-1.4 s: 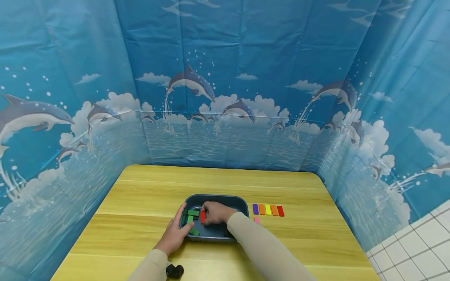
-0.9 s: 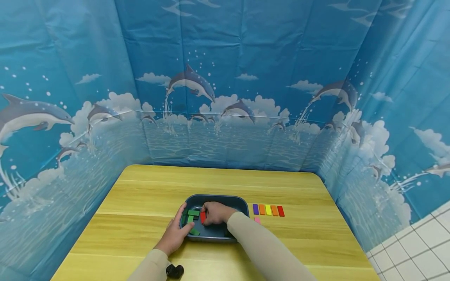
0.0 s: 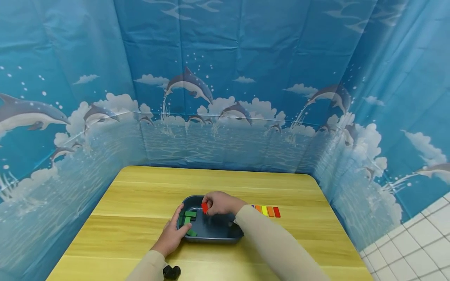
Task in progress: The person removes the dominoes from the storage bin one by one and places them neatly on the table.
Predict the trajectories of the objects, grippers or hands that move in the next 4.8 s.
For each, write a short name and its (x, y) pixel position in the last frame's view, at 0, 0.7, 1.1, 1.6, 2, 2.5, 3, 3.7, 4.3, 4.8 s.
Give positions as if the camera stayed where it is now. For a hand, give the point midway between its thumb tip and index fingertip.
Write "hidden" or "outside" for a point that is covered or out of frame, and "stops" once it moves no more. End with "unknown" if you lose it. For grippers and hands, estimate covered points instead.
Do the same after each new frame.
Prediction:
red domino: (205, 208) (242, 197) (259, 210) (264, 223) (262, 226) stops
right hand: (213, 210) (249, 199) (267, 212) (272, 226) (269, 229) (268, 228) (269, 227) (269, 227) (269, 224) (253, 206)

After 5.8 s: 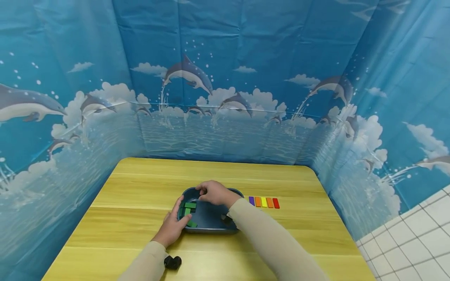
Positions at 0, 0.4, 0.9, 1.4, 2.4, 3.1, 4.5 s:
black domino: hidden hidden hidden hidden (196, 203) (199, 205) (206, 201)
right hand: (204, 194) (201, 197) (200, 202) (200, 206) (200, 207) (205, 207) (213, 201)

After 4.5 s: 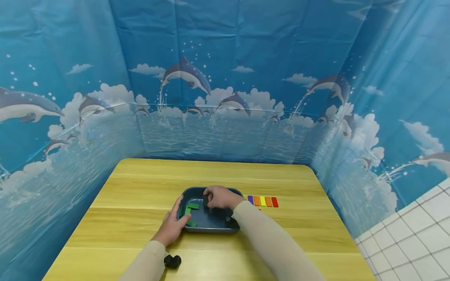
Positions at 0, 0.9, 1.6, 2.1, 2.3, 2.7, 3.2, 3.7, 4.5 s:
black domino: (205, 201) (240, 189) (269, 208) (267, 215) stops
right hand: (212, 200) (246, 191) (276, 209) (274, 217) stops

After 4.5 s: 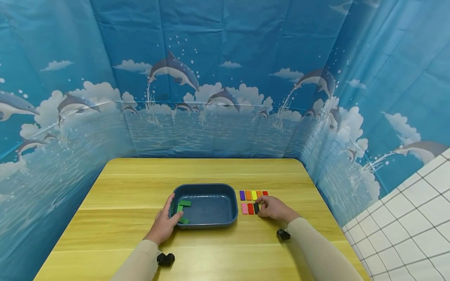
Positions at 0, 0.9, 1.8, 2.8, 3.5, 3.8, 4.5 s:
right hand: (264, 209) (262, 195) (210, 189) (195, 191) (193, 202) (194, 206) (191, 205)

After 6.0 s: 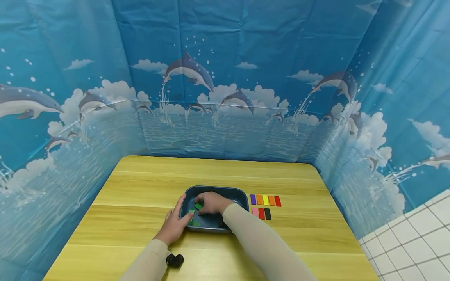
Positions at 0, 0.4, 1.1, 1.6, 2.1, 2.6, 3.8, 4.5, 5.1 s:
right hand: (203, 209) (205, 209) (206, 209) (206, 209) (206, 209) (205, 210) (207, 210) (209, 209) (213, 204)

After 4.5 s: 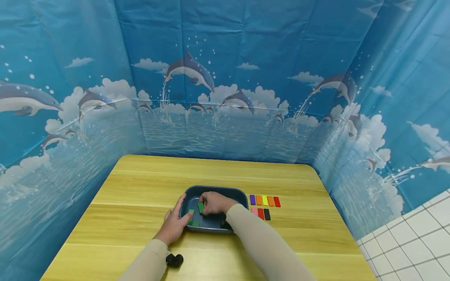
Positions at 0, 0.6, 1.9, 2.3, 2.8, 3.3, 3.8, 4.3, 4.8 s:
green domino: (201, 208) (204, 203) (253, 193) (277, 206) (276, 216) stops
right hand: (208, 209) (212, 204) (261, 195) (283, 207) (283, 218) (281, 217) (281, 215) (263, 204) (205, 208)

